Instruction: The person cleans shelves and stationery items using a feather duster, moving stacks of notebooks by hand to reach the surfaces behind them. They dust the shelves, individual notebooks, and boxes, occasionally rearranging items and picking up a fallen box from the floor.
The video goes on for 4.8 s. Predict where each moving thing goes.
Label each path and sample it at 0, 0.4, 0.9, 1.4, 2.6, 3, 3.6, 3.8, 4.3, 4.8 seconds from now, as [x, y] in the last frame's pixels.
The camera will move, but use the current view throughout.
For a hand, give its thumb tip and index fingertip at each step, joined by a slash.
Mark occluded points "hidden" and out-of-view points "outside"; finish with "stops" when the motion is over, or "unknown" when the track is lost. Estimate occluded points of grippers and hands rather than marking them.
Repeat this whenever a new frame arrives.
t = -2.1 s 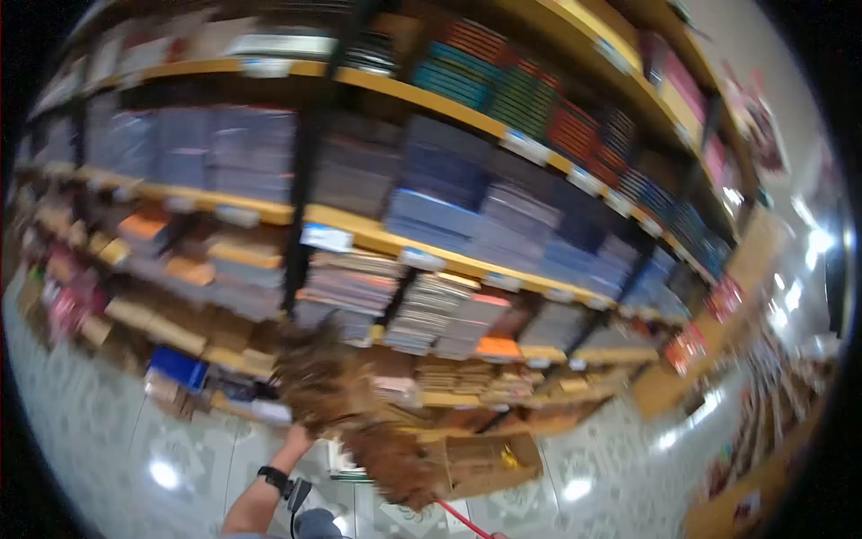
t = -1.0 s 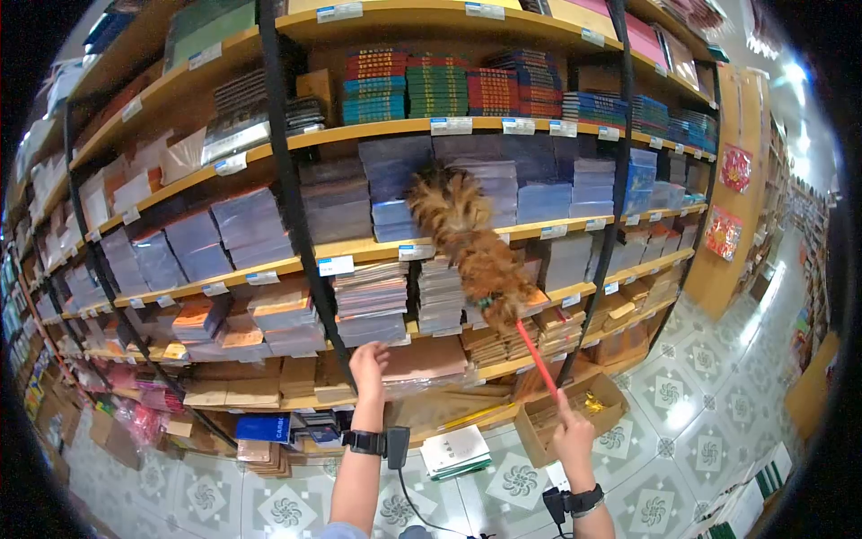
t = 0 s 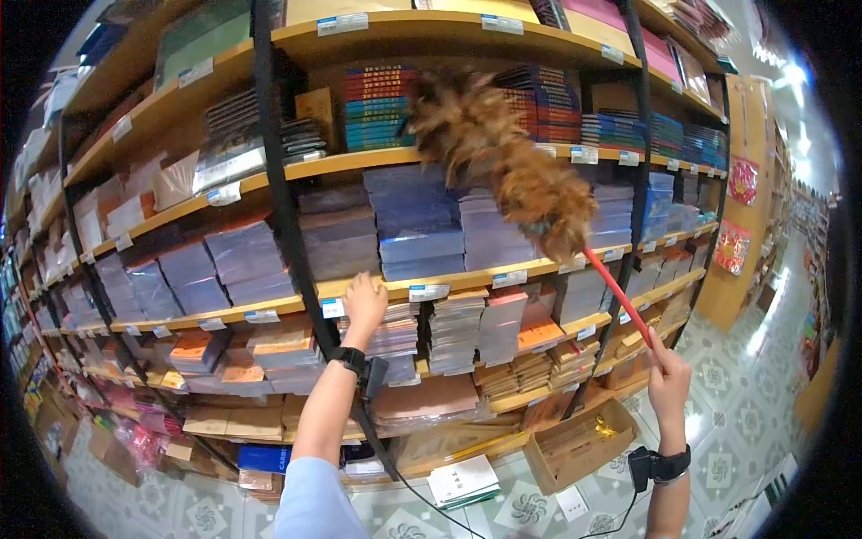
brown feather duster with red handle: [532, 189] [614, 180] [604, 204] [626, 218] [597, 216] [588, 215] [481, 219] [606, 216] [443, 315] [391, 338]
left hand: [381, 289]/[366, 273] [355, 229]/[334, 209] [364, 174]/[347, 150] [366, 138]/[379, 144] [358, 169]/[364, 167] [356, 210]/[341, 214] [369, 183]/[355, 161] [376, 198]/[360, 170] [381, 333]/[364, 314] [346, 338]/[339, 325]
right hand: [659, 359]/[656, 329] [705, 357]/[708, 325] [689, 378]/[695, 351] [689, 386]/[696, 366] [678, 388]/[684, 366] [680, 391]/[687, 362] [658, 388]/[646, 347] [696, 390]/[700, 360] [568, 455]/[568, 435] [509, 454]/[509, 441]

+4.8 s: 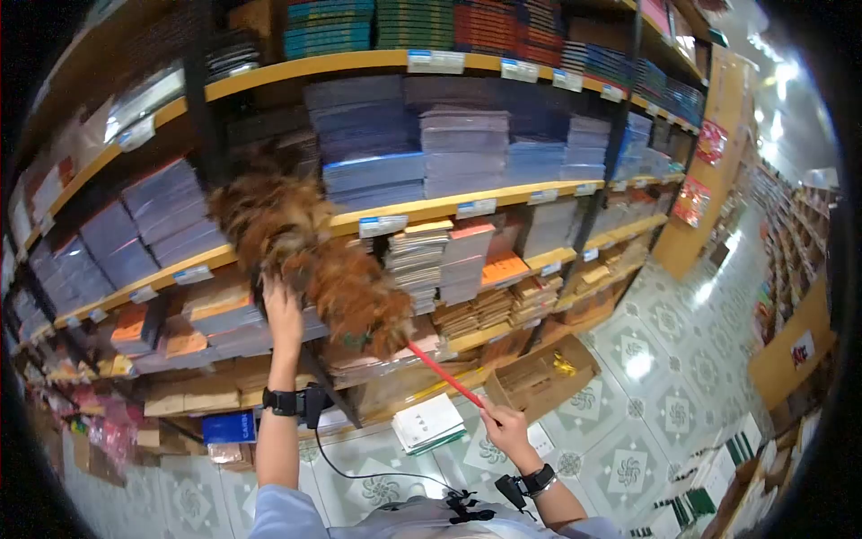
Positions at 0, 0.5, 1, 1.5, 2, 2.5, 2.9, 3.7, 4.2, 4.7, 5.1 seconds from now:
brown feather duster with red handle: [342, 284] [495, 383] [549, 333] [606, 282] [597, 277] [636, 199] [672, 198] [707, 176] [693, 175] [677, 184] [624, 281]
left hand: [289, 289]/[280, 274] [399, 341]/[396, 326] [490, 370]/[489, 364] [526, 348]/[527, 346] [531, 325]/[530, 327] [545, 303]/[548, 305] [590, 310]/[590, 312] [639, 178]/[638, 160] [637, 185]/[638, 162] [638, 188]/[639, 164] [620, 272]/[614, 271]
right hand: [490, 412]/[489, 397] [580, 473]/[580, 485] [618, 418]/[619, 427] [657, 361]/[656, 371] [678, 345]/[681, 351] [665, 301]/[659, 311] [692, 286]/[688, 288] [728, 223]/[726, 217] [723, 222]/[722, 215] [713, 254]/[712, 257] [677, 341]/[675, 350]

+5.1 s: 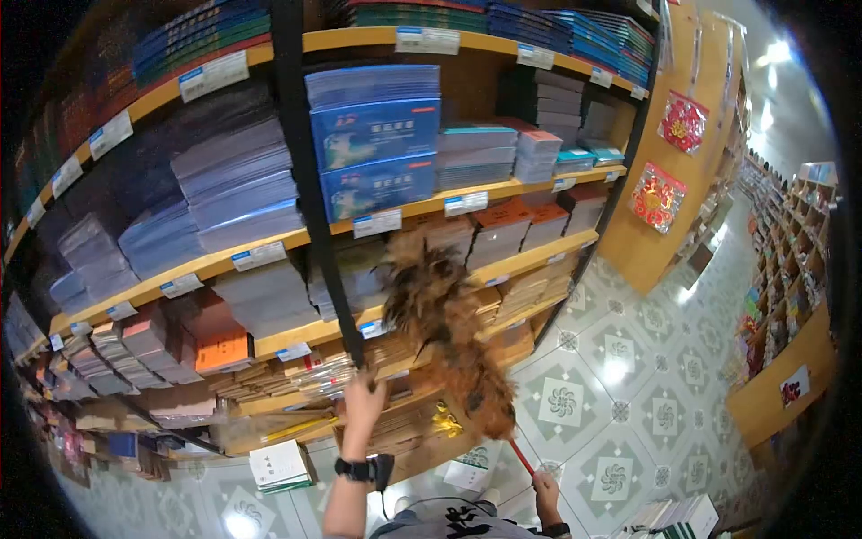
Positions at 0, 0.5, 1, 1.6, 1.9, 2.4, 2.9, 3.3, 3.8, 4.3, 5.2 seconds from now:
brown feather duster with red handle: [462, 361] [500, 299] [525, 294] [610, 204] [550, 220] [522, 326] [526, 335] [561, 307] [646, 199] [681, 57] [694, 63]
left hand: [382, 380]/[378, 374] [336, 411]/[333, 403] [349, 416]/[347, 410] [403, 398]/[398, 392] [398, 389]/[400, 390] [458, 381]/[460, 381] [417, 403]/[424, 395] [412, 396]/[414, 394] [476, 383]/[480, 382] [396, 409]/[400, 412] [410, 420]/[415, 421]
right hand: [539, 472]/[534, 483] [550, 439]/[548, 454] [552, 422]/[548, 442] [649, 384]/[642, 391] [570, 392]/[566, 395] [591, 445]/[589, 449] [589, 462]/[589, 465] [628, 424]/[624, 434] [694, 342]/[693, 333] [741, 168]/[737, 155] [756, 165]/[756, 150]

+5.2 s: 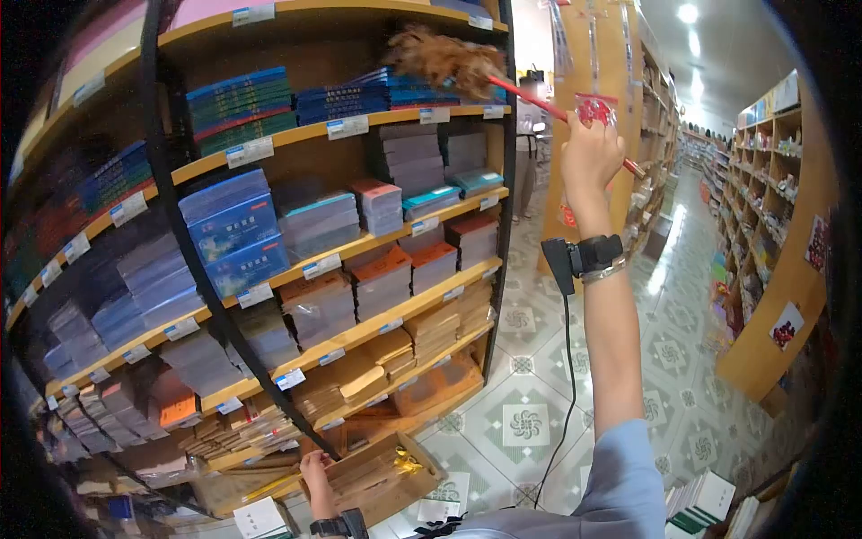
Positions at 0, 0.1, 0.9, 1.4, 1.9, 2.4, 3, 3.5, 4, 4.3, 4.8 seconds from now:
brown feather duster with red handle: [461, 67] [481, 69] [354, 62] [456, 109] [487, 266] [475, 353] [392, 370] [392, 393] [407, 376] [372, 396] [374, 413]
left hand: [316, 452]/[321, 453] [320, 451]/[326, 451] [311, 423]/[317, 429] [320, 536]/[325, 535] [333, 526]/[335, 523] [363, 504]/[367, 506] [393, 509]/[396, 509] [360, 533]/[365, 534] [344, 526]/[350, 527] [333, 528]/[339, 529] [371, 445]/[366, 446]
right hand: [579, 132]/[575, 115] [575, 127]/[571, 113] [444, 89]/[446, 91] [576, 201]/[573, 185] [566, 367]/[565, 360] [564, 416]/[562, 415] [462, 421]/[455, 412] [469, 455]/[462, 446] [466, 442]/[464, 434] [440, 463]/[436, 454] [476, 451]/[477, 449]

